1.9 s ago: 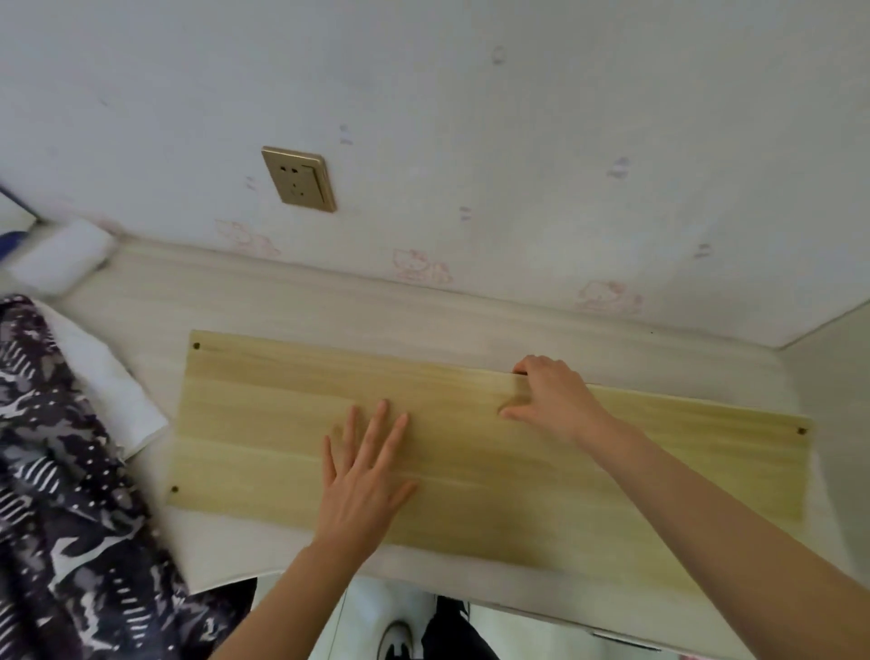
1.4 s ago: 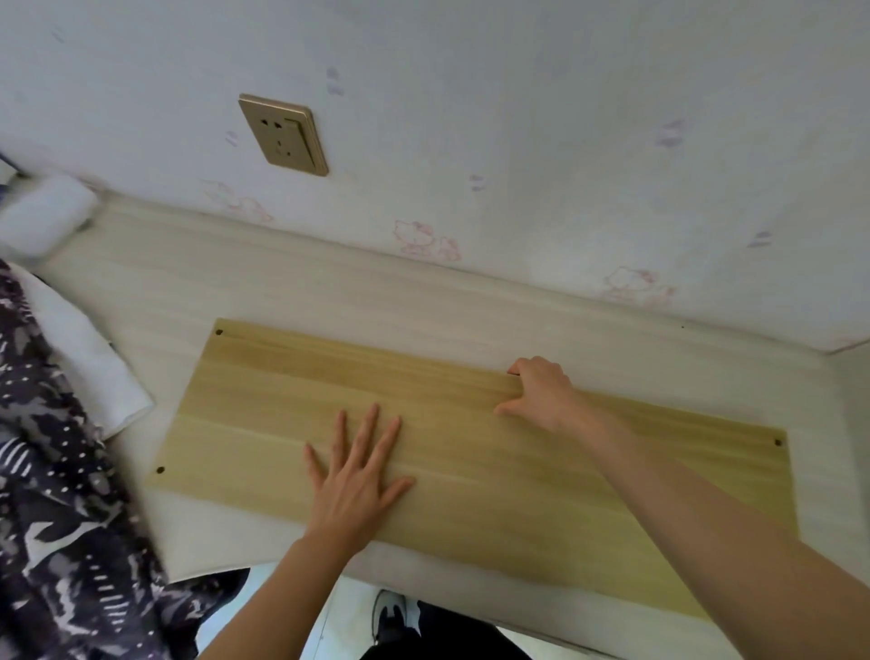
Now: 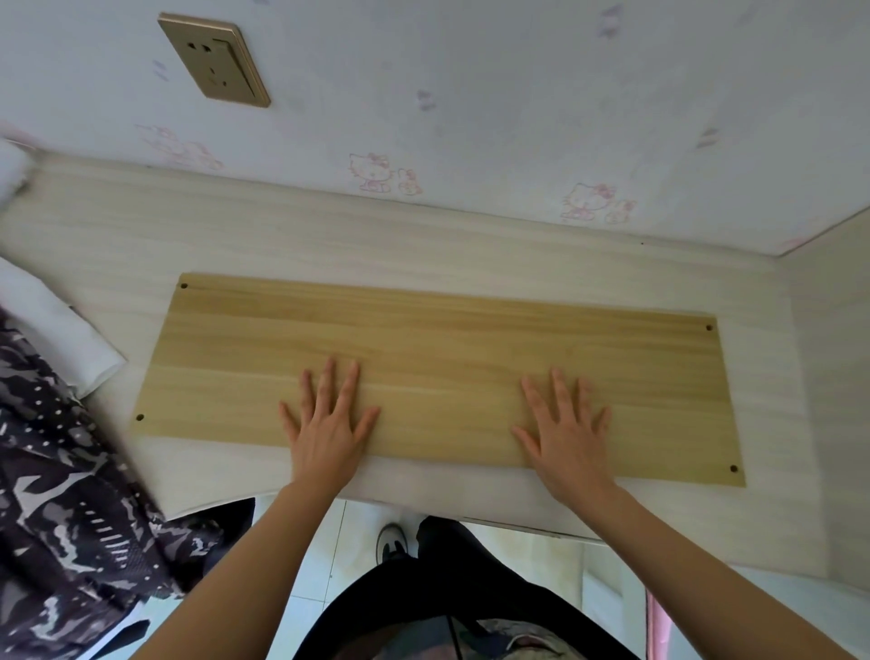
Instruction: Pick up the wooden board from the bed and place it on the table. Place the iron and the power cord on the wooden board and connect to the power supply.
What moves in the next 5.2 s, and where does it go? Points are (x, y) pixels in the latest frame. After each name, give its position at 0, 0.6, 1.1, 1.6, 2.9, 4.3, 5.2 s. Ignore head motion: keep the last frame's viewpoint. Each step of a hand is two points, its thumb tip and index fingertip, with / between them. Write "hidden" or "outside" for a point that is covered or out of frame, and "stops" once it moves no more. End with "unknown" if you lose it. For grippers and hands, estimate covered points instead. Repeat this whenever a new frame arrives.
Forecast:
long wooden board: (443, 377) (419, 384) (395, 387) (390, 374) (390, 374) hidden hidden
left hand: (374, 405)/(352, 363) (345, 414)/(325, 373) (322, 416)/(304, 373) (317, 400)/(301, 357) (429, 596)/(449, 557) outside outside
right hand: (514, 424)/(528, 377) (477, 433)/(488, 388) (454, 438)/(468, 391) (445, 427)/(461, 382) outside/(550, 650) outside outside

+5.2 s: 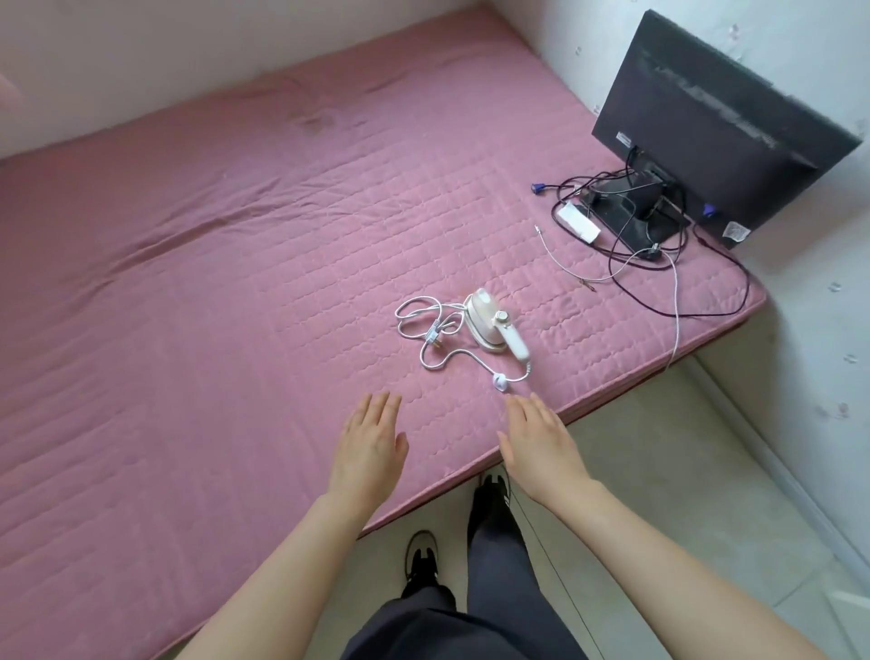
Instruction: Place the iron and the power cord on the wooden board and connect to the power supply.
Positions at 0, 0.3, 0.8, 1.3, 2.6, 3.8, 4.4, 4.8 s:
small white handheld iron: (492, 321) (492, 321) (492, 321) (492, 321) (492, 321) (494, 314) (494, 312) (476, 296)
white oval iron rest pad: (477, 328) (477, 328) (477, 328) (477, 328) (477, 328) (477, 328) (464, 334) (424, 340)
white power cord with plug: (432, 327) (432, 327) (432, 327) (436, 322) (451, 364) (462, 347) (444, 357) (405, 373)
left hand: (400, 427)/(393, 387) (423, 368)/(410, 341) (430, 342)/(420, 324) (451, 330)/(429, 291) (450, 368)/(443, 363) (475, 333)/(472, 334) (457, 341)/(454, 341) (416, 355)/(414, 356)
right hand: (500, 434)/(511, 399) (508, 375)/(512, 359) (483, 347)/(484, 340) (463, 353)/(463, 343) (476, 354)/(478, 355) (500, 330)/(509, 329) (495, 329)/(505, 333) (479, 319)/(488, 318)

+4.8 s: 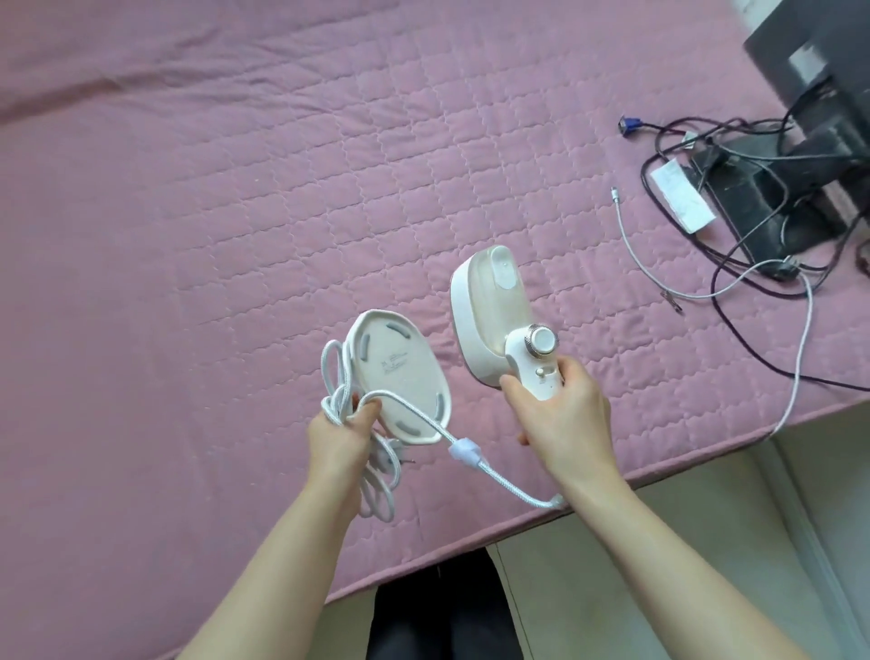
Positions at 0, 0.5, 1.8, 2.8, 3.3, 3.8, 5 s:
small white handheld iron: (510, 324) (373, 356) hidden hidden hidden hidden hidden
white oval iron rest pad: (400, 376) (231, 484) hidden hidden hidden hidden hidden
white power cord with plug: (357, 425) (195, 591) hidden hidden hidden hidden hidden
left hand: (379, 405)/(376, 408) (236, 523)/(233, 524) unknown
right hand: (509, 379)/(526, 377) (402, 464)/(429, 415) unknown

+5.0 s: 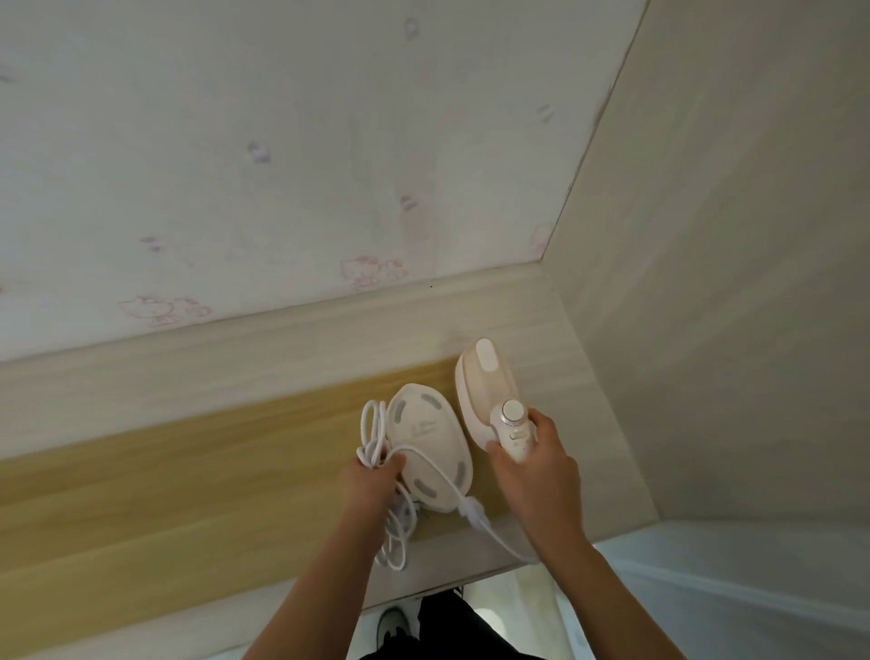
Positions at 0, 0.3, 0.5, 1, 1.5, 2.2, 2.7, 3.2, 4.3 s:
small white handheld iron: (495, 400) (487, 397) (481, 400) (449, 422) (432, 433) (432, 435) (442, 435) stops
white oval iron rest pad: (428, 446) (426, 441) (424, 441) (406, 442) stops
white power cord with plug: (385, 476) (387, 470) (384, 474) (317, 498) (285, 514) (268, 516) (243, 515) (136, 499) (6, 562)
left hand: (400, 455)/(392, 458) (400, 451)/(390, 448) (392, 453)/(386, 449) (340, 484)/(334, 474) (317, 501)/(307, 491) (307, 506)/(292, 489) (283, 499)/(268, 490) (136, 462)/(150, 454) (19, 552)/(39, 527)
right hand: (489, 440)/(518, 411) (477, 432)/(509, 405) (469, 437)/(501, 410) (431, 467)/(467, 433) (414, 482)/(448, 448) (411, 487)/(458, 443) (288, 492)/(299, 466) (325, 464)/(339, 478) (100, 512)/(106, 485)

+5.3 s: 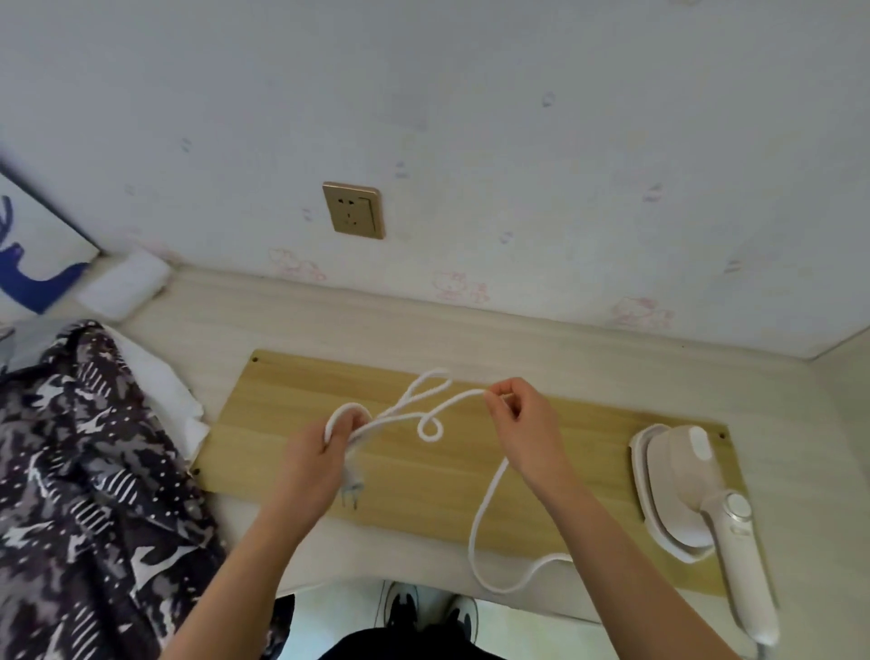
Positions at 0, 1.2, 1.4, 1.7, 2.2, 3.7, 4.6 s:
white power cord with plug: (408, 415) (371, 440) (365, 455) (369, 464) (384, 431) (398, 407) (406, 394)
left hand: (347, 416)/(372, 435) (269, 345)/(275, 328) (272, 343)/(274, 329) (282, 339)/(295, 335) (319, 268)/(318, 250) (335, 231)/(332, 213) (330, 239)/(329, 234)
right hand: (486, 394)/(487, 397) (333, 382)/(322, 347) (303, 366)/(298, 332) (326, 336)/(331, 315) (319, 257)/(333, 256) (350, 230)/(349, 223) (346, 232)/(361, 224)

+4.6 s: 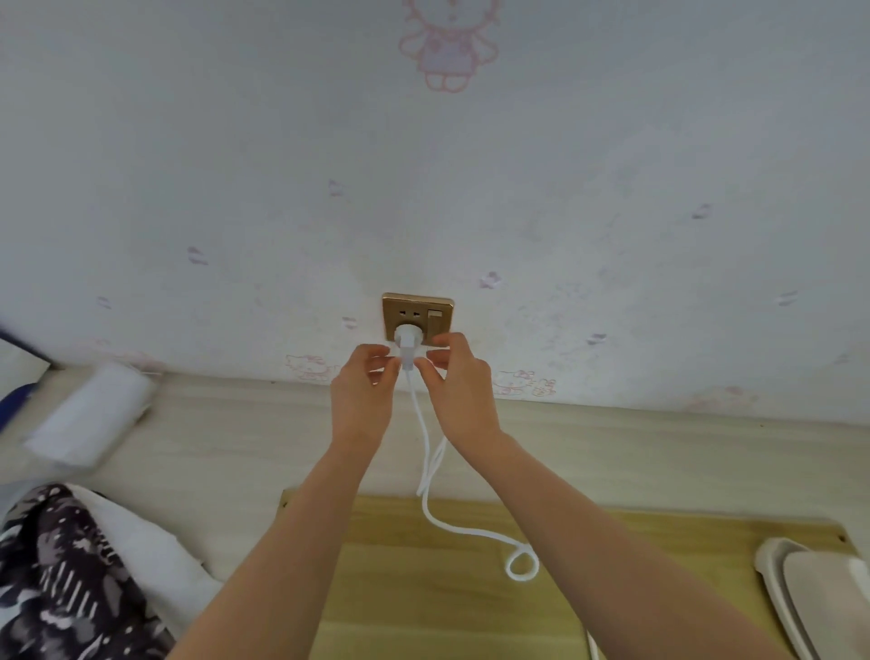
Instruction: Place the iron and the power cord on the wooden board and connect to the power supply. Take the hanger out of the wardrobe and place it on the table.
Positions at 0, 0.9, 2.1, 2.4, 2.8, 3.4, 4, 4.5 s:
left hand: (394, 358)/(390, 350) outside outside unknown
right hand: (421, 354)/(433, 339) outside/(669, 626) unknown

